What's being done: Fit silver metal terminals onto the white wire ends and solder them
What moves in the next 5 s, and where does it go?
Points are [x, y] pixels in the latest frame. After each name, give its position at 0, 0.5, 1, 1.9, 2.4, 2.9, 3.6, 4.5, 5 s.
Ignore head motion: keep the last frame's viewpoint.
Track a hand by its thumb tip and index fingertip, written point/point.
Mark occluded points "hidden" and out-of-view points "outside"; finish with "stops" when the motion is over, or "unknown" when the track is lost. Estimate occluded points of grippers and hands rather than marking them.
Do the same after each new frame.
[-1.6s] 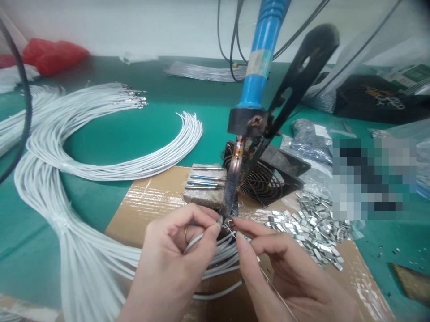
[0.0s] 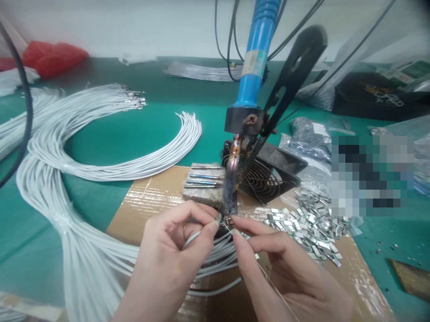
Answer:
thin silver solder wire: [274, 287] [278, 291] [280, 291] [281, 291] [281, 292] [304, 300] outside [371, 318] outside
white insulated wire: [192, 238] [192, 239] [194, 238] [194, 237] [194, 237] [199, 260] [217, 299] outside outside
small silver metal terminal: [225, 222] [225, 223] [225, 221] [225, 221] [226, 221] [231, 241] [233, 284] hidden hidden
left hand: [226, 227]/[218, 235] [223, 228]/[216, 237] [222, 227]/[220, 237] [221, 228]/[221, 240] [223, 223]/[222, 233] [230, 245]/[218, 255] [243, 295]/[222, 295] unknown
right hand: [233, 234]/[236, 255] [235, 233]/[238, 256] [236, 232]/[238, 255] [234, 231]/[236, 253] [236, 232]/[238, 252] [258, 229]/[250, 237] [243, 254]/[244, 292] [366, 268]/[300, 262] [345, 263]/[292, 262]

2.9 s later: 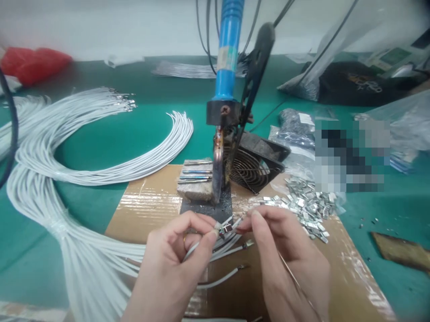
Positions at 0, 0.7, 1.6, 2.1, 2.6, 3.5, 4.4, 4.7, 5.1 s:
thin silver solder wire: [290, 273] [294, 311] [351, 283] [363, 298] outside outside outside outside [288, 319]
white insulated wire: [193, 248] [211, 279] [198, 313] outside outside outside stops
white insulated wire: hidden hidden hidden hidden [226, 295] [210, 262] [215, 268] [215, 270] [203, 278]
small silver metal terminal: [224, 229] [227, 267] hidden hidden hidden hidden hidden hidden hidden
small silver metal terminal: hidden hidden hidden hidden [270, 237] [226, 257] [231, 266] [231, 270] [232, 286]
left hand: [223, 233]/[213, 243] [234, 273]/[219, 280] unknown
right hand: [249, 216]/[242, 224] [236, 239]/[238, 274] [346, 241]/[290, 243] [327, 238]/[283, 244] [273, 241]/[272, 240] [228, 258]/[219, 258] [233, 264]/[221, 262] [233, 271]/[219, 266] [234, 283]/[221, 282]

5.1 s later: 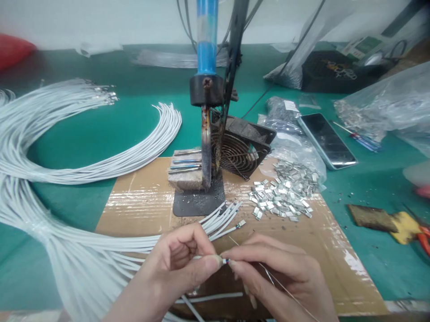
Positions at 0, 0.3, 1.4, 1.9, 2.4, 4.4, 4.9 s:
thin silver solder wire: [277, 281] [281, 286] [296, 283] [272, 278] [278, 270] hidden hidden
white insulated wire: [198, 258] [199, 256] [200, 249] [205, 241] [196, 248] [186, 244] [187, 246]
small silver metal terminal: [226, 261] [227, 265] [228, 245] [222, 235] [225, 232] [217, 234] [218, 236]
left hand: [231, 251]/[204, 271] [237, 261]/[214, 272] [225, 245]/[217, 259] [223, 232]/[214, 255] [221, 223]/[212, 243] [211, 222]/[201, 242] [212, 229]/[201, 248]
right hand: [228, 259]/[215, 258] [233, 265]/[215, 269] [223, 251]/[229, 258] [216, 234]/[216, 250] [227, 232]/[227, 242] unknown

